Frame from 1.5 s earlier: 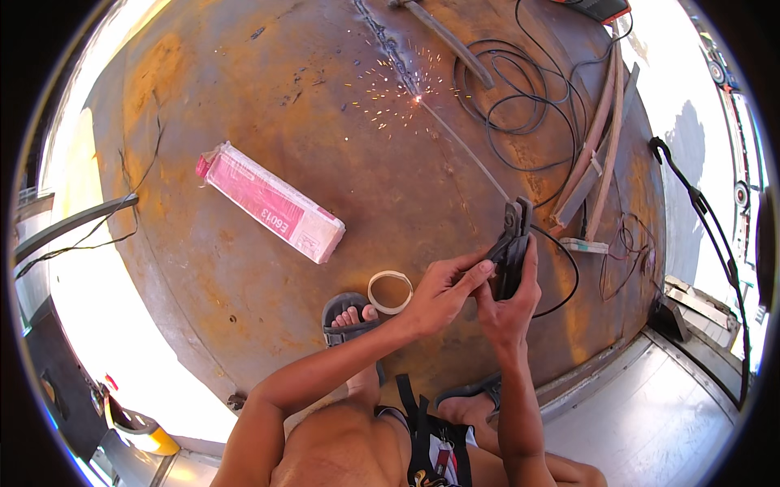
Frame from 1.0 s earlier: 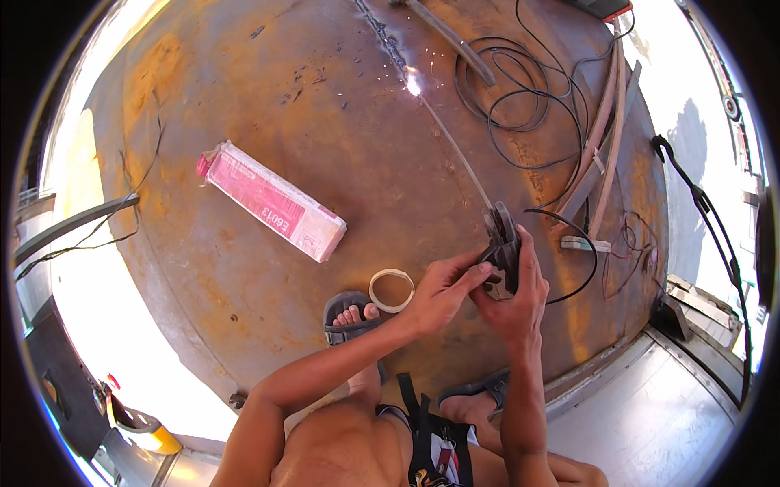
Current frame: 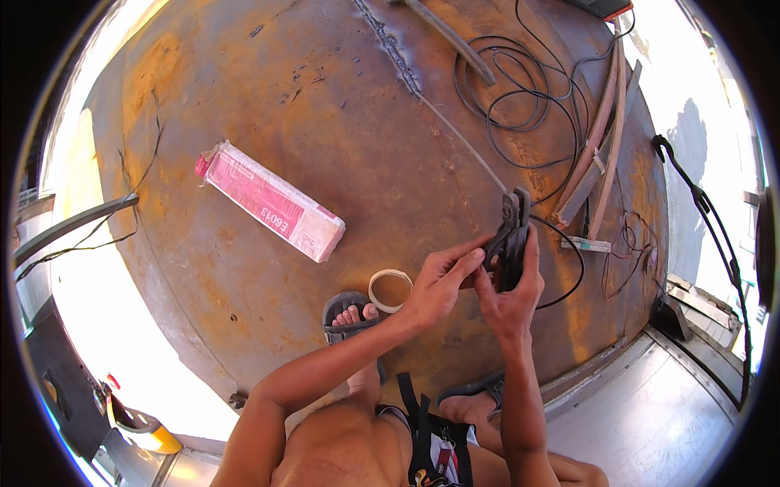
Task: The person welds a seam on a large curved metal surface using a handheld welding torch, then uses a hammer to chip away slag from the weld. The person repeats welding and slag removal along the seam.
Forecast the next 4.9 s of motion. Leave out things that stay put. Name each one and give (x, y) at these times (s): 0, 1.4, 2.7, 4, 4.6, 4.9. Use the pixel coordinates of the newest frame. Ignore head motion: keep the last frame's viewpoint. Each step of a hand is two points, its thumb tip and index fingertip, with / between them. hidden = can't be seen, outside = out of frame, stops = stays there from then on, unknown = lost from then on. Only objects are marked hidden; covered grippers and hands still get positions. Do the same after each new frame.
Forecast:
left hand: (477, 251)/(491, 237) (474, 250)/(489, 241) (482, 253)/(496, 249) (472, 253)/(489, 253) stops

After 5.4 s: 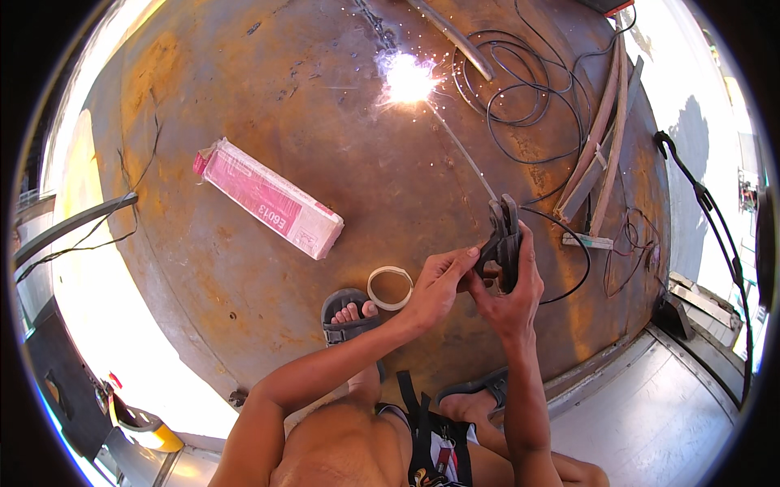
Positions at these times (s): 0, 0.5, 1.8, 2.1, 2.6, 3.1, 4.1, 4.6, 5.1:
black welding electrode holder with rod: (505, 241) (505, 240) (522, 243) (510, 239) (509, 239) (508, 239) (506, 243) (506, 238) (533, 255)
left hand: (469, 249)/(489, 249) (469, 250)/(488, 252) (486, 254)/(502, 249) (473, 249)/(483, 274) (471, 248)/(481, 274) (470, 249)/(480, 274) (469, 254)/(481, 275) (471, 246)/(482, 270) (469, 239)/(495, 242)
right hand: (470, 269)/(520, 218) (470, 269)/(520, 219) (480, 267)/(538, 222) (474, 267)/(524, 220) (472, 266)/(521, 220) (471, 267)/(521, 220) (470, 270)/(520, 224) (470, 265)/(521, 219) (476, 286)/(549, 229)

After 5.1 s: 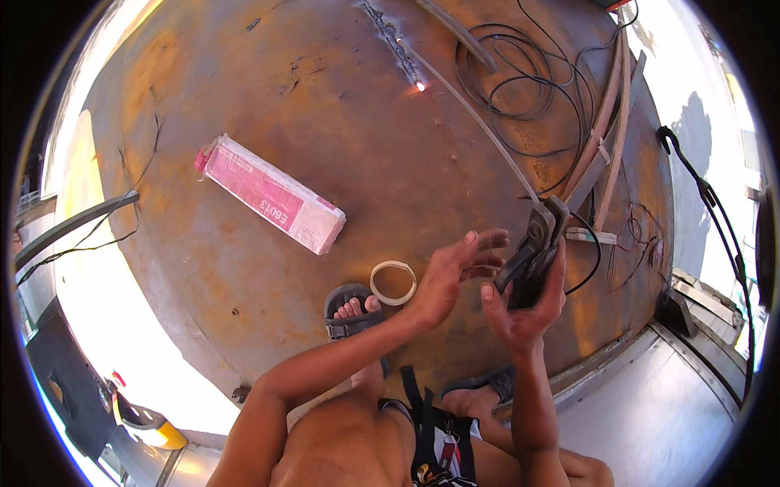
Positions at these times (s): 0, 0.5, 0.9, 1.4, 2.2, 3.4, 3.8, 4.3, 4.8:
black welding electrode holder with rod: (537, 250) (512, 234) (509, 234) (530, 237) (516, 231) stops
left hand: (472, 233)/(499, 236) (471, 236)/(491, 253) (470, 233)/(483, 263) (477, 239)/(499, 243) (475, 237)/(491, 249) (479, 236)/(485, 259) (477, 239)/(485, 258) (476, 238)/(487, 257) (475, 240)/(494, 244)
right hand: (480, 281)/(553, 224) (473, 262)/(529, 213) (472, 260)/(525, 212) (518, 245)/(530, 217) (479, 257)/(533, 209) stops

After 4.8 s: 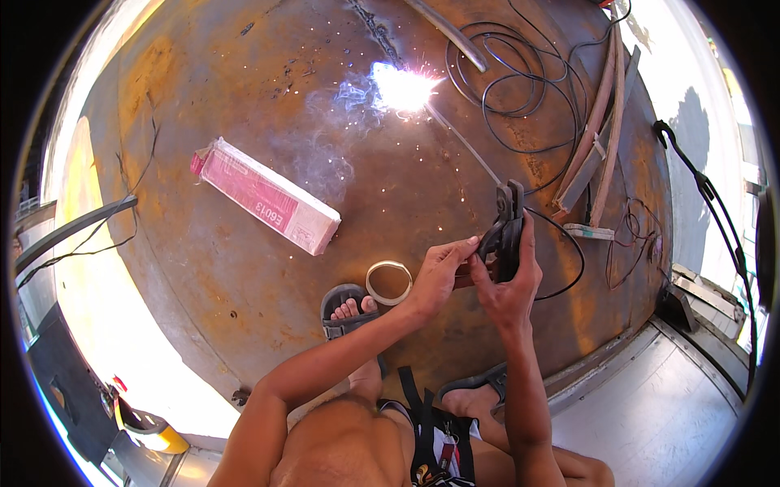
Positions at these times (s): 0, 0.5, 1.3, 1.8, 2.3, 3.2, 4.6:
left hand: (468, 237)/(488, 242) (468, 237)/(478, 256) (478, 239)/(495, 243) (470, 239)/(483, 255) stops

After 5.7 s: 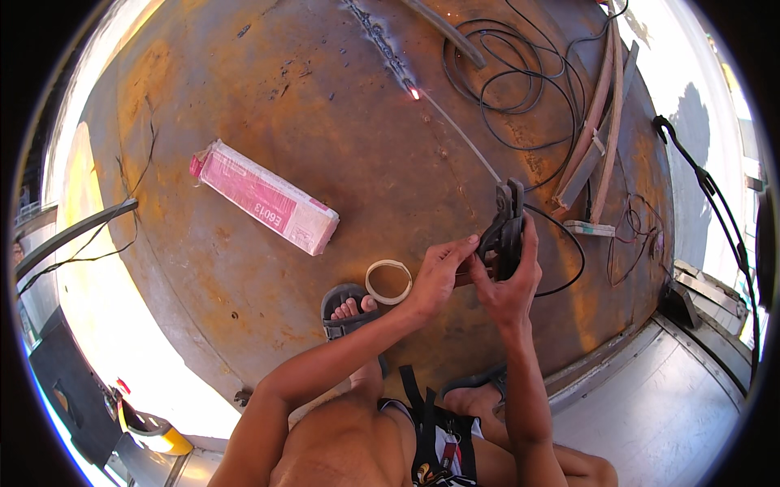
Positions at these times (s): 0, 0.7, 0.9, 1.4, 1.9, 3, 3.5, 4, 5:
left hand: (469, 236)/(480, 253) (461, 229)/(473, 248) (459, 223)/(469, 250) (459, 223)/(469, 251) (459, 230)/(476, 243) (461, 228)/(472, 250) (470, 238)/(479, 258) (461, 236)/(465, 261) (456, 235)/(462, 264)
right hand: (471, 254)/(522, 207) (465, 245)/(512, 201) (462, 243)/(509, 198) (463, 242)/(509, 198) (463, 246)/(510, 201) (465, 248)/(510, 203) (469, 253)/(522, 209) (462, 251)/(511, 210) (459, 251)/(503, 212)

